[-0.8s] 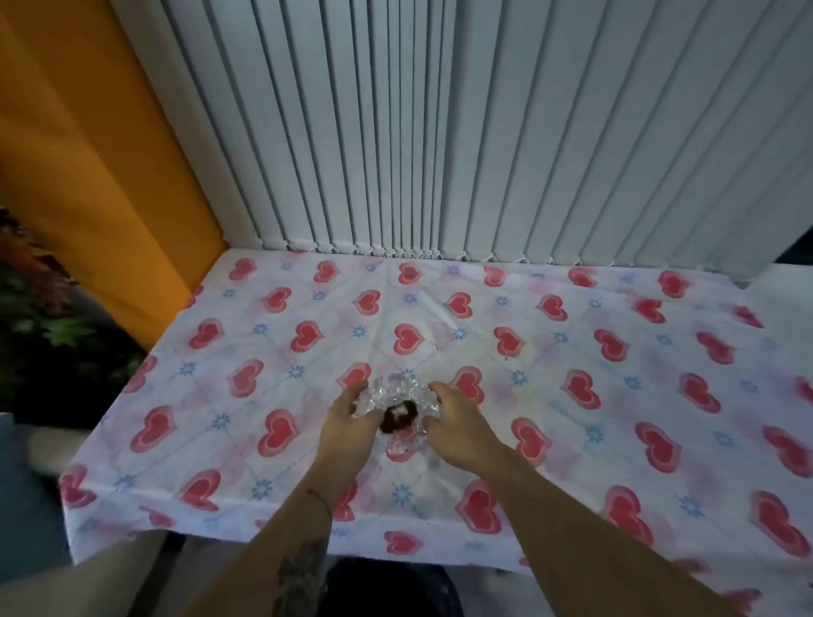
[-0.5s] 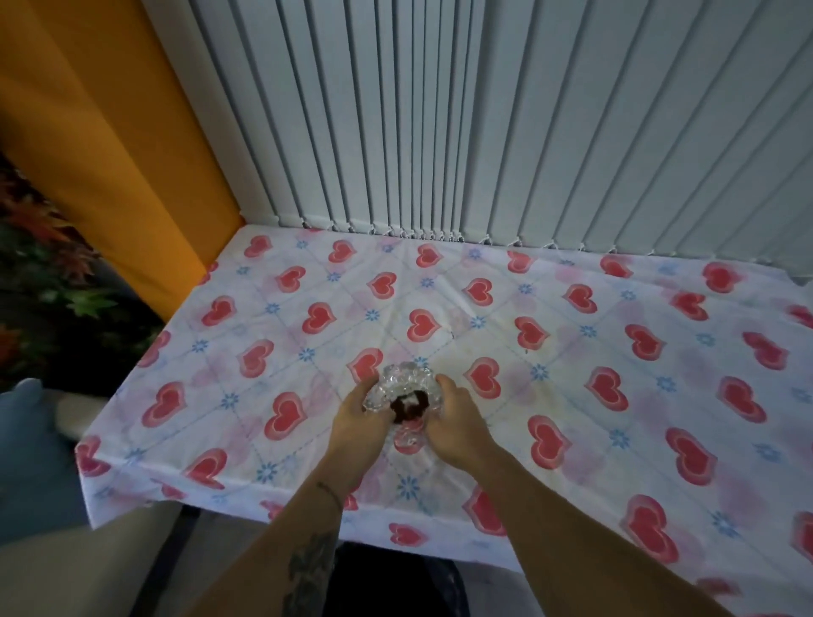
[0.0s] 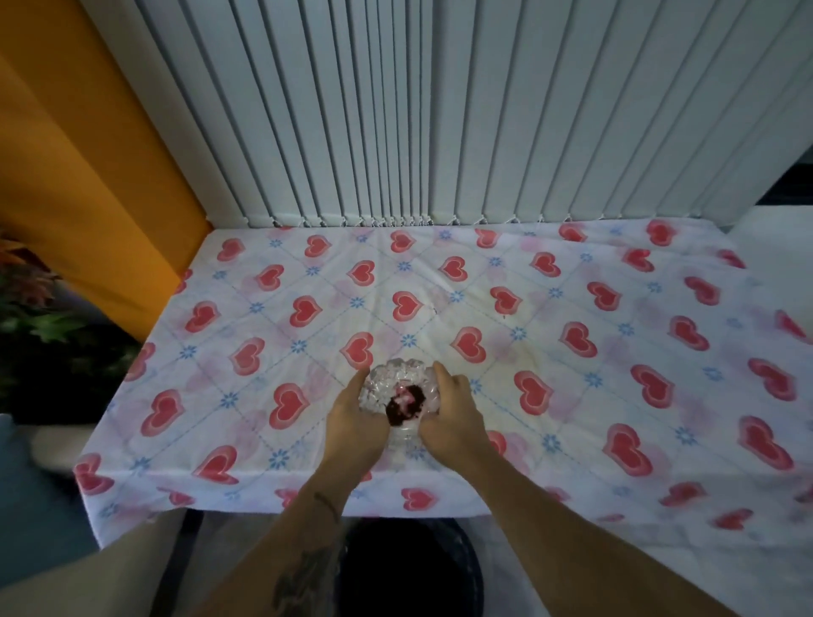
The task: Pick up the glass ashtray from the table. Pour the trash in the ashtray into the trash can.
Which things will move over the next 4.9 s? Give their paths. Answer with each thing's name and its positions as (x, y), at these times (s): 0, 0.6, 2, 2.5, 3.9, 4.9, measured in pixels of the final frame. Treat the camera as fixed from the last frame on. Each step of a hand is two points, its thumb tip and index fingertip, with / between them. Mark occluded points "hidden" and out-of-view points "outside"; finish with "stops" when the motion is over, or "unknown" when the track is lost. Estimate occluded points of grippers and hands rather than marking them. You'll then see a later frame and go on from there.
clear glass ashtray: (400, 396) (299, 568) (409, 568) (392, 573) (394, 592) (397, 588)
left hand: (376, 416)/(368, 367) (262, 551)/(297, 505) (390, 554)/(400, 529) (356, 555)/(373, 528) (376, 587)/(397, 567) (382, 578)/(399, 569)
right hand: (430, 417)/(433, 365) (327, 592)/(340, 510) (418, 584)/(428, 545) (403, 593)/(399, 557) (397, 598)/(408, 568) (403, 595)/(414, 570)

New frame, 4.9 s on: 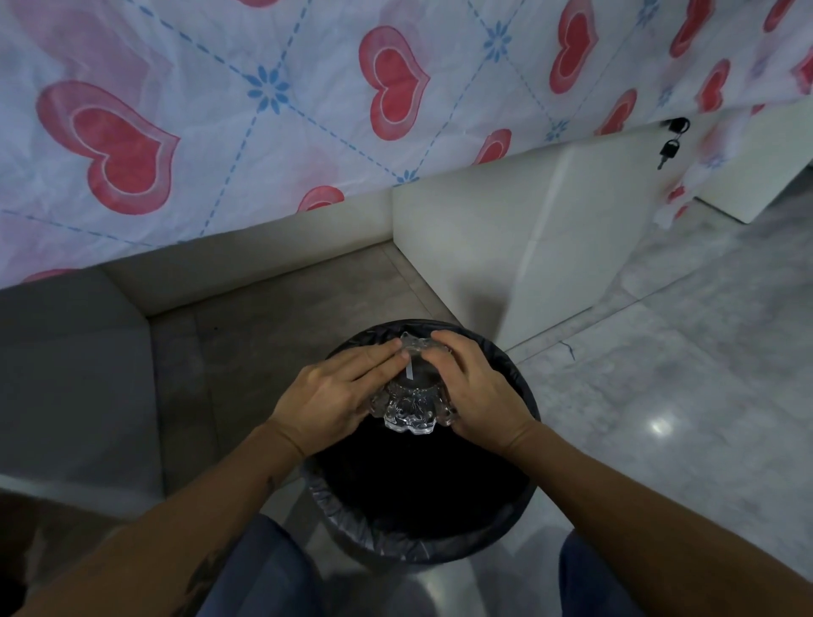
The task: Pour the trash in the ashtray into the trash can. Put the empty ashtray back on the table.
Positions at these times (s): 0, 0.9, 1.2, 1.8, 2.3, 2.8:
clear glass ashtray: (412, 388) (446, 329) outside hidden outside outside
left hand: (383, 388)/(404, 353) (396, 286)/(414, 254) outside unknown
right hand: (424, 401)/(424, 349) (481, 309)/(468, 259) outside unknown

